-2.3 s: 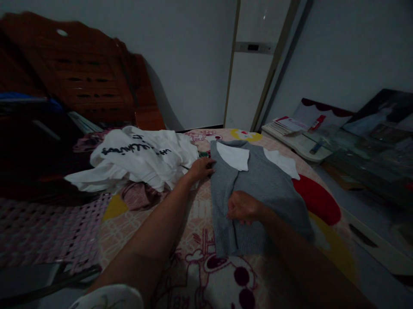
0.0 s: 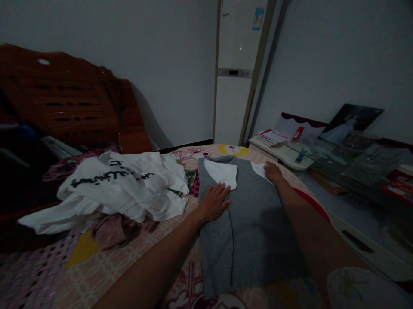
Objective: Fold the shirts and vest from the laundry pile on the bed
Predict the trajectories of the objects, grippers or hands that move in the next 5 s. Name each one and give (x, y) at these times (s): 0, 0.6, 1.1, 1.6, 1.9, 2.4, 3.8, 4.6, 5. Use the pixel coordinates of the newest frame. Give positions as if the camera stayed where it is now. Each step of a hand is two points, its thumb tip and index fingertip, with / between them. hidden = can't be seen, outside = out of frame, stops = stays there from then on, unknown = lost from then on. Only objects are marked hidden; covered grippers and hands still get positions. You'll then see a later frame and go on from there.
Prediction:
gray knit vest with white sleeves and collar: (245, 211) (248, 215) (248, 212) (240, 210) (237, 211) (237, 213) (232, 213) stops
left hand: (230, 201)/(230, 188) (230, 202)/(231, 189) (229, 201)/(230, 189) (230, 201)/(230, 189) (230, 201)/(230, 190) (228, 199)/(228, 185) (218, 180)/(219, 168) (281, 277)/(280, 274) (269, 270)/(274, 281)
right hand: (265, 166)/(266, 163) (269, 167)/(270, 168) (275, 167)/(276, 167) (233, 155)/(235, 154) (242, 163)/(242, 164) (248, 212)/(251, 208) (248, 207)/(245, 204) (255, 196)/(257, 199) (256, 196)/(260, 203)

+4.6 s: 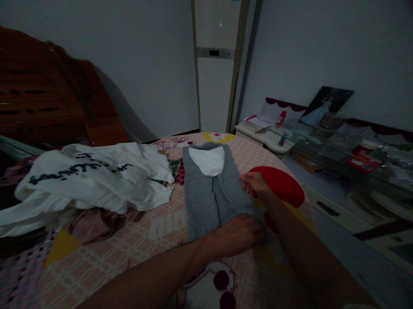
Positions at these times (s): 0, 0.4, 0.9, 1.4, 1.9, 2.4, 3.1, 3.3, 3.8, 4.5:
left hand: (261, 243)/(260, 241) (250, 238)/(255, 246) (257, 253)/(263, 251) (258, 257)/(264, 252) (260, 262)/(266, 255) (260, 266)/(267, 259) (222, 195)/(224, 186) (216, 189)/(221, 184) (217, 187)/(217, 177) (203, 185)/(207, 181)
right hand: (239, 178)/(241, 181) (240, 179)/(244, 184) (247, 179)/(247, 183) (221, 181)/(215, 180) (216, 175)/(213, 174) (216, 174)/(214, 175) (226, 183)/(224, 184) (225, 176)/(223, 175) (217, 170)/(219, 173) (230, 189)/(227, 187)

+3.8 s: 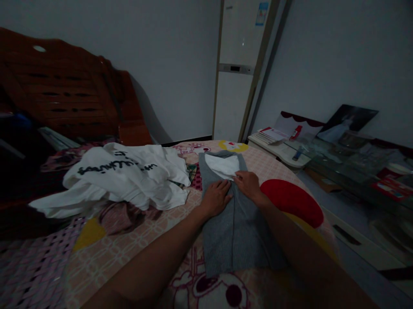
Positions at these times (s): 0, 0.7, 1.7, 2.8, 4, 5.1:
left hand: (231, 196)/(231, 186) (218, 192)/(221, 188) (202, 190)/(202, 183) (237, 204)/(241, 205) (237, 209)/(244, 207) (230, 203)/(234, 202)
right hand: (232, 179)/(232, 181) (244, 199)/(240, 196) (258, 185)/(256, 187) (257, 185)/(254, 188) (238, 157)/(235, 155) (253, 214)/(250, 216)

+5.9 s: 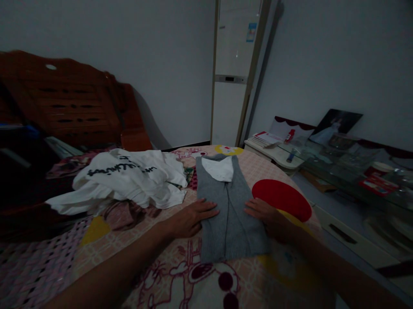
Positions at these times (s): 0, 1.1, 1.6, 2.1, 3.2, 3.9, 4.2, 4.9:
gray knit vest with white sleeves and collar: (226, 201) (222, 178) (222, 178) (223, 179) (219, 185) (221, 217) stops
left hand: (201, 226)/(219, 213) (211, 174)/(210, 176) (206, 178)/(207, 182) (203, 182)/(202, 181) unknown
right hand: (258, 221)/(244, 212) (238, 175)/(239, 179) (245, 175)/(245, 178) (246, 182)/(247, 185) (234, 198)/(232, 203) (244, 169)/(243, 174) (240, 176)/(242, 181) (237, 176)/(235, 177)

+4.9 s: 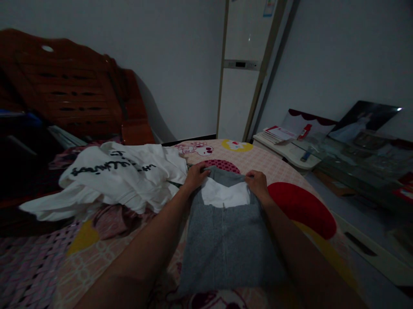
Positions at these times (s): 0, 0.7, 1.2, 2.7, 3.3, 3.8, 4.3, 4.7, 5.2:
left hand: (208, 172)/(209, 172) (197, 168)/(200, 171) (207, 174)/(205, 174) (216, 189)/(219, 191) (219, 188)/(217, 189) (216, 193)/(215, 190) (214, 189)/(216, 189) (209, 189)/(212, 188) (211, 187)/(214, 189)
right hand: (247, 177)/(244, 178) (248, 175)/(247, 178) (248, 176)/(246, 178) (227, 187)/(225, 187) (223, 189)/(223, 185) (224, 190)/(223, 187) (222, 190)/(225, 188) (223, 193)/(223, 192) (223, 197)/(220, 201)

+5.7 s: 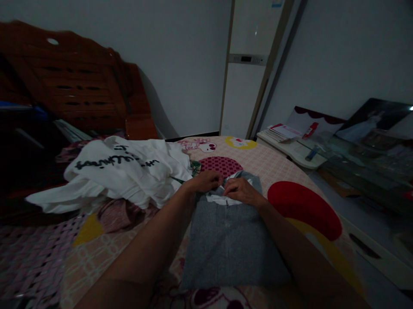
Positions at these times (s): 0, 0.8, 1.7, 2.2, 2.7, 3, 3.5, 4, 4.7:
left hand: (219, 184)/(219, 187) (222, 190)/(219, 183) (196, 179)/(203, 177) (203, 172)/(201, 175) (199, 171)/(203, 171) (213, 181)/(214, 179) (226, 192)/(225, 192) (230, 191)/(228, 190) (216, 197)/(215, 196)
right hand: (226, 195)/(223, 199) (228, 181)/(229, 179) (226, 189)/(219, 187) (227, 187)/(222, 187) (231, 189)/(222, 190) (233, 184)/(225, 185) (256, 176)/(249, 176) (254, 179)/(249, 178) (245, 179)/(242, 179)

